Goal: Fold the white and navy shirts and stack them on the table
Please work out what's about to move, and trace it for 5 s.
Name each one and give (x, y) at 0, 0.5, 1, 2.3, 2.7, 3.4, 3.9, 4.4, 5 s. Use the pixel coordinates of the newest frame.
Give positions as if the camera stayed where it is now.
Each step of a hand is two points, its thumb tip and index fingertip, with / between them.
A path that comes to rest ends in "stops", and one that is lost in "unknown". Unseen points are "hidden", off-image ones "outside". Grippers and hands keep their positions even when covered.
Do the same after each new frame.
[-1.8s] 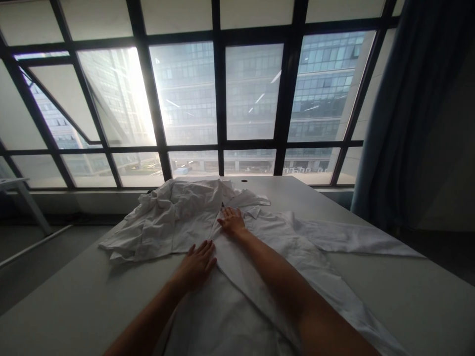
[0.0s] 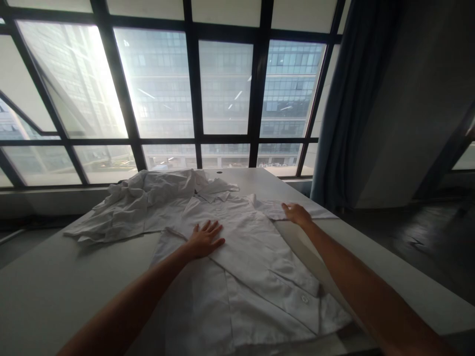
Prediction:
white long-sleeved shirt: (232, 255) (229, 249) (224, 255) (224, 257) (223, 257) (224, 256) (218, 246) stops
right hand: (281, 206)/(285, 210) (288, 193)/(289, 188) (235, 223)/(235, 222) (256, 216)/(256, 215) (256, 213)/(257, 219) (256, 215)/(257, 213) (239, 200)/(242, 201) (239, 199)/(241, 198) (233, 203)/(234, 199)

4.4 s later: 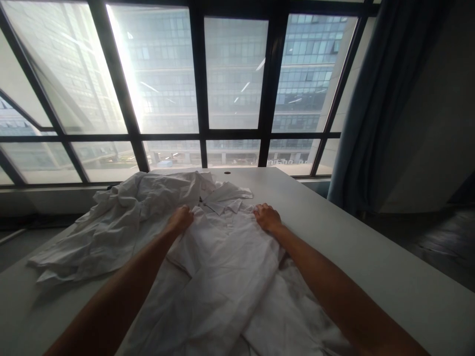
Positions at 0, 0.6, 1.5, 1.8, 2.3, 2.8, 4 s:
white long-sleeved shirt: (230, 272) (232, 280) (230, 291) (231, 294) (232, 294) (230, 274) (235, 280)
left hand: (195, 215)/(191, 215) (214, 245)/(205, 239) (162, 347)/(145, 352) (151, 346)/(151, 341) outside (196, 218)/(190, 225) (206, 242)/(203, 229)
right hand: (255, 212)/(255, 209) (247, 217)/(248, 211) (251, 225)/(254, 214) (252, 225)/(256, 213) (253, 225)/(256, 214) (254, 209)/(257, 208) (263, 231)/(265, 220)

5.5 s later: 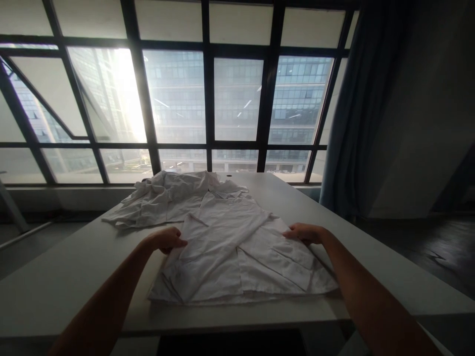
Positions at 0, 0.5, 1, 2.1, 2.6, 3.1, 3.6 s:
white long-sleeved shirt: (236, 247) (244, 245) (250, 245) (248, 241) (246, 243) (244, 240) (244, 235)
left hand: (186, 245)/(181, 243) (219, 241)/(224, 236) (240, 248)/(240, 239) unknown
right hand: (281, 235)/(283, 238) (280, 235)/(283, 238) (282, 236)/(283, 237) (231, 250)/(244, 256) (240, 262)/(250, 264) (222, 261)/(217, 242) (227, 268)/(215, 244)

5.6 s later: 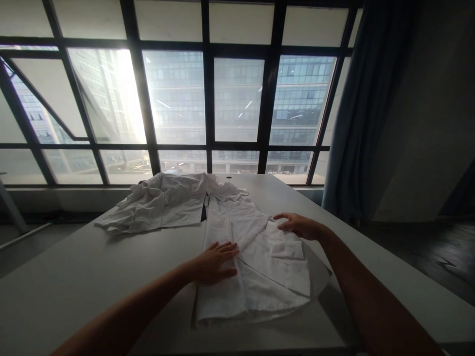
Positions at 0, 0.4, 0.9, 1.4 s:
white long-sleeved shirt: (245, 253) (235, 252) stops
left hand: (237, 271)/(241, 252) (236, 258)/(240, 244) (246, 266)/(249, 262) (252, 290)/(259, 285)
right hand: (276, 224)/(276, 220) (234, 253)/(232, 250) (238, 234)/(242, 221) (237, 239)/(238, 229)

